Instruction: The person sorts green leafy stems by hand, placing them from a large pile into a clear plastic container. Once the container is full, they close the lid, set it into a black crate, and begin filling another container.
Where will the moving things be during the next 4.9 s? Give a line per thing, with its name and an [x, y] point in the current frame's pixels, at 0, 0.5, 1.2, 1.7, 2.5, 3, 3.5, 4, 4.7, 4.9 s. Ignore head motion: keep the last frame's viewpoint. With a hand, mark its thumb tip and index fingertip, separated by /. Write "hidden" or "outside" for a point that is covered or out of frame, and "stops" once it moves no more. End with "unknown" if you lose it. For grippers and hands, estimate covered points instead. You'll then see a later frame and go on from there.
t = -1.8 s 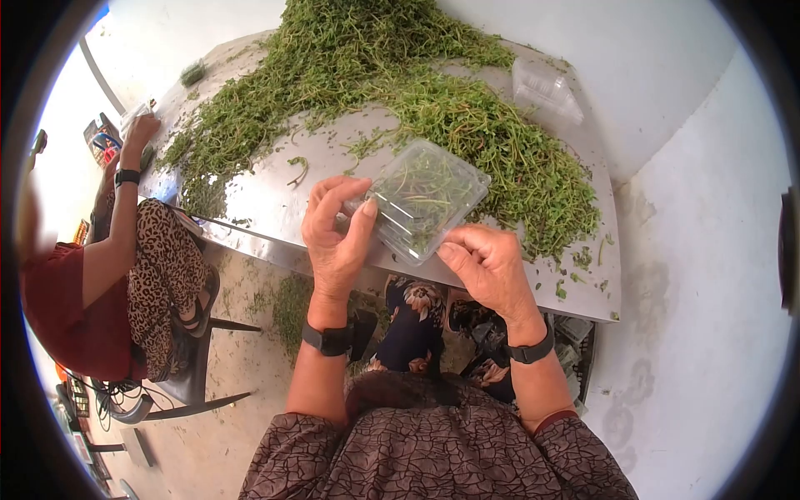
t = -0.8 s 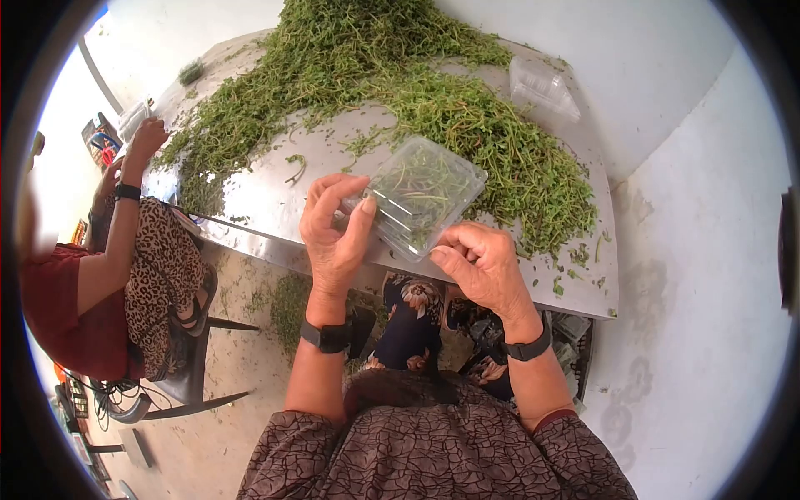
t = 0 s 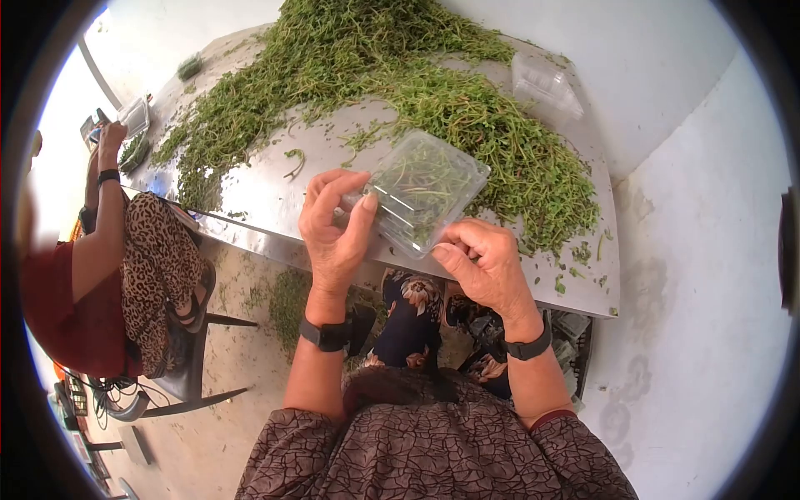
clear plastic clamshell container filled with green stems: [422, 191] [424, 192] [423, 191] [422, 191] [424, 192] [420, 192] [419, 185] [417, 185] [439, 308] [445, 341]
left hand: [368, 197]/[364, 174] [370, 196]/[365, 176] [371, 195]/[364, 174] [365, 194]/[364, 173] [364, 194]/[364, 174] [364, 194]/[364, 174] [362, 195]/[363, 180] [349, 205]/[359, 199] [356, 268]/[363, 248] [402, 299]/[401, 282]
right hand: [430, 252]/[442, 244] [431, 251]/[441, 245] [430, 248]/[442, 244] [431, 253]/[442, 243] [430, 253]/[441, 243] [429, 245]/[432, 246] [442, 231]/[440, 241] [465, 229]/[455, 236] [513, 323]/[512, 325] [513, 346]/[513, 345]

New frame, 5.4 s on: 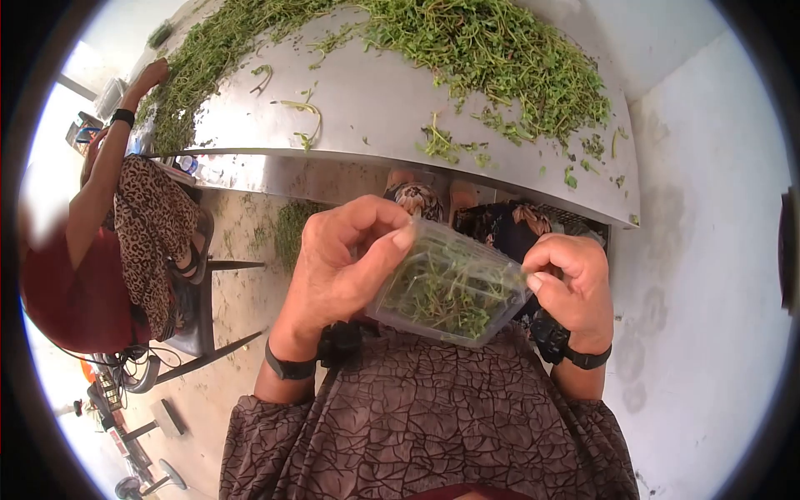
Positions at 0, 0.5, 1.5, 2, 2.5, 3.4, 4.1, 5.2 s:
clear plastic clamshell container filled with green stems: [448, 285] [444, 304] [442, 299] stops
left hand: [406, 237]/[402, 232] [397, 288]/[408, 261] [380, 272]/[395, 248] [384, 272]/[391, 264] [383, 273]/[399, 268] [382, 269]/[393, 255] [380, 281]/[390, 268] [375, 288]/[382, 276]
right hand: [533, 282]/[535, 278] [520, 306]/[523, 299] [520, 308]/[517, 297] [510, 295]/[512, 290] [508, 295]/[502, 286] [507, 290]/[507, 280] [510, 296]/[513, 294] [514, 303]/[513, 296]

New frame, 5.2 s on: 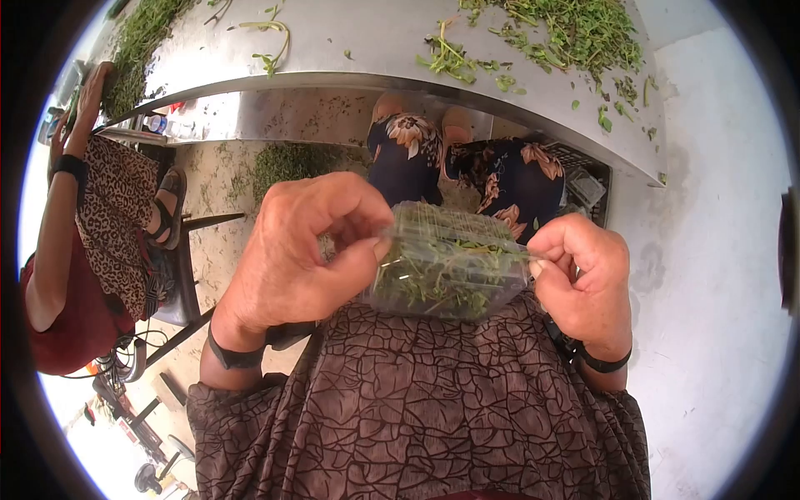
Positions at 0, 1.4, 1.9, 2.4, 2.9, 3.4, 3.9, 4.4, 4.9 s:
clear plastic clamshell container filled with green stems: [448, 264] [445, 258] [467, 230] [525, 225] [594, 262] [542, 297] [531, 269] [541, 257] [560, 237]
left hand: [367, 250]/[375, 233] [377, 220]/[383, 211] [410, 187]/[417, 178] [409, 162]/[414, 157] [443, 145]/[452, 137] [456, 149]/[460, 144] stops
right hand: [538, 264]/[539, 257] [538, 258]/[541, 255] [541, 227]/[534, 228] [579, 240]/[572, 237] [612, 293]/[608, 293] [553, 312]/[549, 316] [541, 285]/[539, 286] [553, 272]/[550, 271] [572, 252]/[571, 251]

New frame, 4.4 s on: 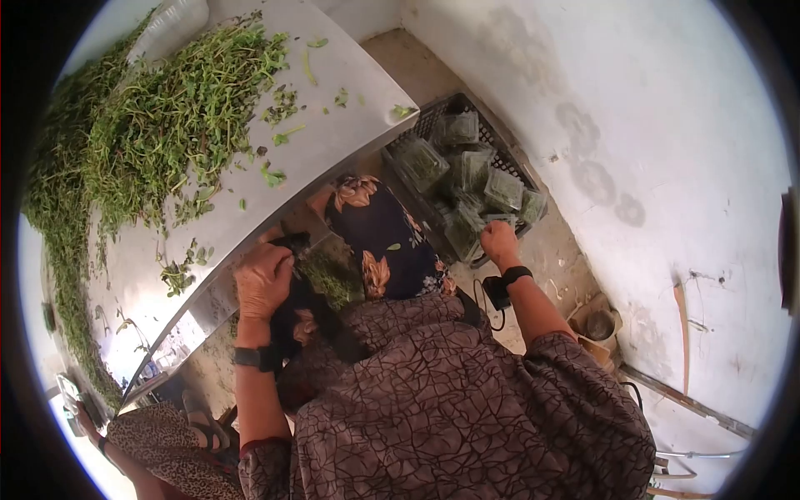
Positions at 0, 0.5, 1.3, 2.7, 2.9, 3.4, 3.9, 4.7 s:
clear plastic clamshell container filled with green stems: [464, 231] [461, 202] [446, 135] hidden hidden hidden hidden hidden
empty clear plastic clamshell container: hidden hidden hidden [87, 63] [87, 63] [113, 45] [127, 38] [128, 39]
left hand: [287, 259]/[284, 255] [287, 258]/[285, 256] [281, 261]/[279, 256] [114, 319]/[117, 313] [129, 293]/[118, 285] [154, 283]/[136, 277] stops
right hand: [484, 233]/[484, 233] [482, 203]/[483, 201] [469, 139]/[469, 143] outside outside [151, 28]/[153, 23] [159, 23]/[160, 29] [161, 16]/[163, 18]

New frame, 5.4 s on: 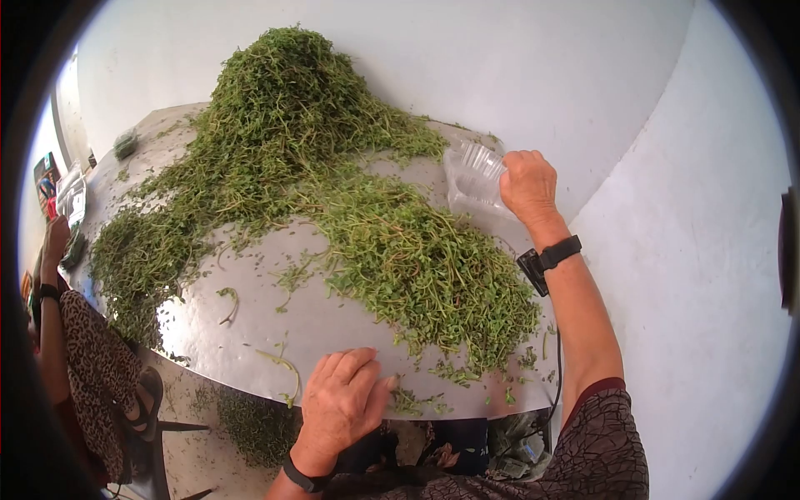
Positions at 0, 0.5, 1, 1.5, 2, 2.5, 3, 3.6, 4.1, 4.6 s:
empty clear plastic clamshell container: [478, 177] [430, 208] [367, 327] [356, 346] [364, 348] [323, 328] stops
left hand: [382, 382]/[377, 370] [377, 379]/[369, 363] [332, 367]/[318, 354] [351, 388]/[339, 366] [290, 427]/[284, 403] [315, 406]/[315, 379] [331, 385]/[350, 369] [327, 380]/[351, 362] [331, 385]/[357, 367] [330, 386]/[353, 367]
right hand: [506, 175]/[507, 170] [523, 217]/[513, 201] [448, 351]/[440, 344] [443, 383]/[430, 375] [460, 393]/[448, 385] [474, 394]/[472, 384] [509, 357]/[509, 344] [451, 253]/[449, 233] [394, 238]/[400, 208] [454, 261]/[456, 257]

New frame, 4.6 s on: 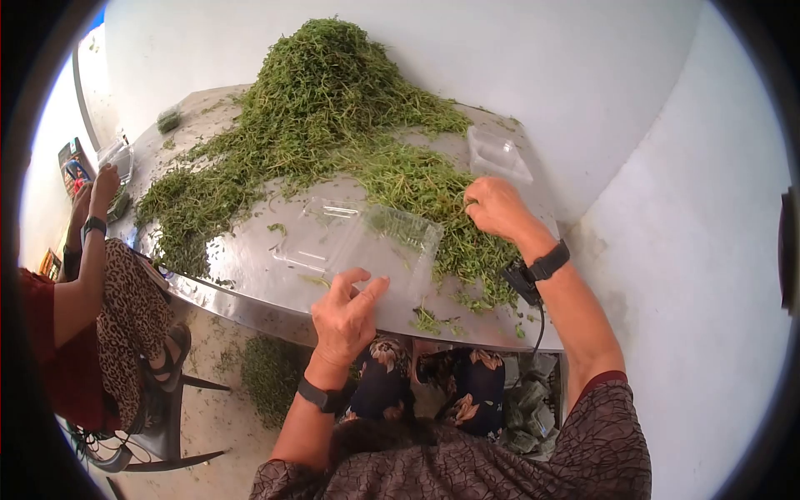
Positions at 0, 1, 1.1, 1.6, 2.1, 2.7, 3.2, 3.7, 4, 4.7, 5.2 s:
small bunch of green leafy stems: hidden hidden hidden [444, 188] [484, 232] hidden hidden hidden hidden hidden hidden
left hand: [361, 302]/[384, 280] [365, 302]/[384, 280] [365, 302]/[385, 280] [363, 301]/[383, 282] [358, 294]/[382, 278] [352, 289]/[374, 274] [348, 290]/[367, 270] [338, 285]/[358, 266] [338, 287]/[353, 269] [340, 287]/[363, 263] [345, 288]/[364, 268]
right hand: [472, 210]/[474, 208] [435, 193]/[440, 163] [428, 199]/[434, 168] [466, 193]/[460, 187] [508, 243]/[503, 235] [511, 319]/[512, 307] [514, 319]/[514, 314] [511, 325]/[515, 318] [510, 328]/[513, 318] [510, 325]/[512, 317] [517, 295]/[509, 282]

